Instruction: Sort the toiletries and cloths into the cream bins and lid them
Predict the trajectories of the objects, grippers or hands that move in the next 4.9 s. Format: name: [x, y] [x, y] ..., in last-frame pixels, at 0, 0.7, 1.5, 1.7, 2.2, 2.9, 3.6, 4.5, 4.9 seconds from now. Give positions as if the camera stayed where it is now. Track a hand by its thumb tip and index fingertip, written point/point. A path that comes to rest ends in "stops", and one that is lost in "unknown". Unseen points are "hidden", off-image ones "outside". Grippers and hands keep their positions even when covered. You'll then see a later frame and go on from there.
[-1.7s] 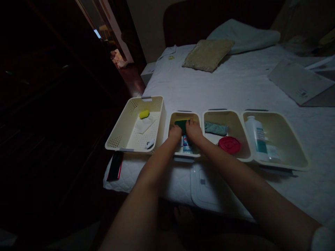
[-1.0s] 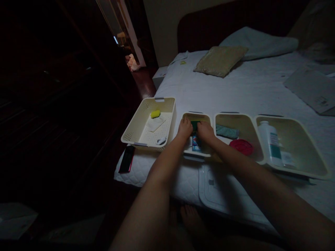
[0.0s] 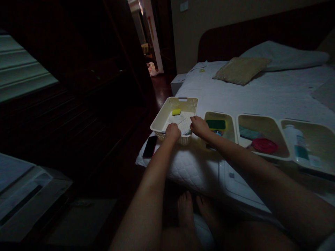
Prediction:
white rubber gloves: [177, 120] [177, 120] [175, 121] [176, 122] [179, 126] [172, 119] [180, 110] [183, 118] [179, 119]
left hand: [177, 129]/[176, 128] [172, 125]/[171, 123] [171, 128]/[168, 127] [170, 130]/[167, 130] [171, 130]/[168, 130] [170, 126]/[169, 126] [169, 117]/[171, 118] [172, 122]/[171, 121] [164, 122]/[163, 120]
right hand: [192, 124]/[191, 122] [182, 119]/[181, 118] [172, 124]/[172, 121] [173, 126]/[174, 122] [175, 124]/[176, 123] [175, 112]/[175, 113] [185, 98]/[185, 96] [193, 106]/[192, 104] [194, 109]/[193, 109]

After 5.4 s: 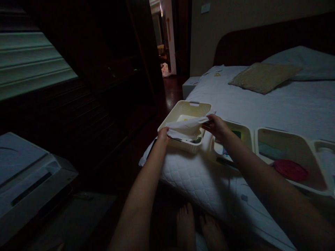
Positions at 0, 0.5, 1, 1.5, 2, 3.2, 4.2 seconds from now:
white rubber gloves: [187, 126] [192, 124] [192, 127] [191, 130] stops
left hand: [170, 128]/[170, 126] [183, 128]/[187, 124] [184, 127]/[184, 126] [181, 123]/[178, 123] [191, 127]/[188, 127] [188, 127]/[184, 124] [185, 123]/[183, 122]
right hand: [207, 117]/[207, 117] [205, 106]/[203, 109] [209, 113]/[208, 114] [206, 116]/[210, 111] [194, 124]/[193, 118] [195, 129]/[194, 127] [192, 128]/[193, 129]

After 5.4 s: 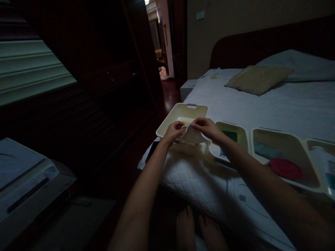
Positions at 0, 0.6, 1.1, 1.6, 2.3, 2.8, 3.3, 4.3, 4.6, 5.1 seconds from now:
white rubber gloves: [193, 134] [194, 131] [194, 129] [195, 123] [196, 125] [195, 125] [199, 126] [193, 135] [192, 137] [194, 132]
left hand: [189, 129]/[185, 127] [188, 131]/[184, 126] [185, 126]/[181, 127] [186, 108]/[183, 108] [188, 109]/[185, 107] [187, 107]/[183, 103] [194, 126]/[194, 125] [185, 121]/[186, 124] [182, 124]/[186, 124] [187, 125]/[184, 127]
right hand: [190, 124]/[192, 126] [194, 119]/[197, 120] [194, 117]/[198, 118] [202, 104]/[207, 105] [205, 106]/[207, 106] [204, 104]/[203, 106] [204, 102]/[205, 104] [197, 121]/[196, 127] [194, 121]/[195, 128] [199, 115]/[202, 118]

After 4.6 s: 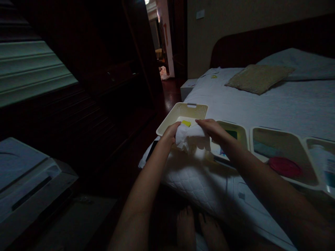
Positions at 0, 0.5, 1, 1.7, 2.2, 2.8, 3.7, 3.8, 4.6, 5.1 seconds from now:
white rubber gloves: [192, 136] [194, 131] [190, 130] [191, 126] [191, 126] [191, 128] [193, 130] stops
left hand: [182, 123]/[186, 123] [186, 124]/[184, 126] [183, 119]/[182, 119] [185, 114]/[183, 113] [187, 120]/[182, 114] [186, 123]/[183, 112] [185, 121]/[186, 122] [187, 124]/[189, 124] [188, 131]/[187, 124] [181, 131]/[182, 128]
right hand: [194, 120]/[194, 127] [198, 114]/[201, 117] [197, 118]/[201, 118] [200, 112]/[200, 114] [199, 114]/[199, 117] [197, 118]/[192, 119] [196, 122]/[196, 119] [196, 123]/[196, 121] [196, 129]/[195, 126] [198, 131]/[195, 129]

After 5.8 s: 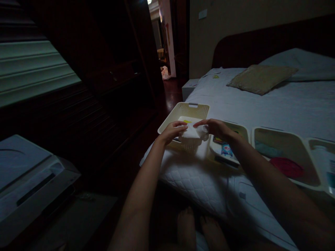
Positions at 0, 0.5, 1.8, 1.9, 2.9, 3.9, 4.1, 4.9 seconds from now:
left hand: [187, 127]/[187, 125] [185, 131]/[185, 124] [184, 130]/[182, 124] [184, 131]/[183, 124] [183, 130]/[183, 122] [185, 131]/[183, 125] [185, 131]/[183, 125] [190, 134]/[189, 132]
right hand: [203, 121]/[195, 127] [195, 131]/[195, 128] [196, 132]/[194, 129] [196, 132]/[193, 127] [196, 132]/[191, 127] [197, 133]/[191, 120] [195, 129]/[192, 120] [193, 131]/[193, 121]

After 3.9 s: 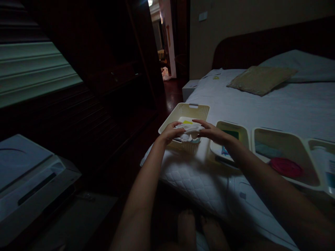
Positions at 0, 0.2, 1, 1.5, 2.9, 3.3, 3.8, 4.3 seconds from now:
left hand: [186, 131]/[184, 125] [186, 131]/[184, 125] [191, 134]/[190, 132] [190, 127]/[187, 125] [192, 135]/[195, 134] [193, 131]/[195, 128] [189, 131]/[191, 128] [188, 128]/[189, 124]
right hand: [198, 133]/[191, 121] [196, 129]/[193, 120] [194, 131]/[194, 121] [195, 129]/[191, 122] [192, 132]/[190, 128] stops

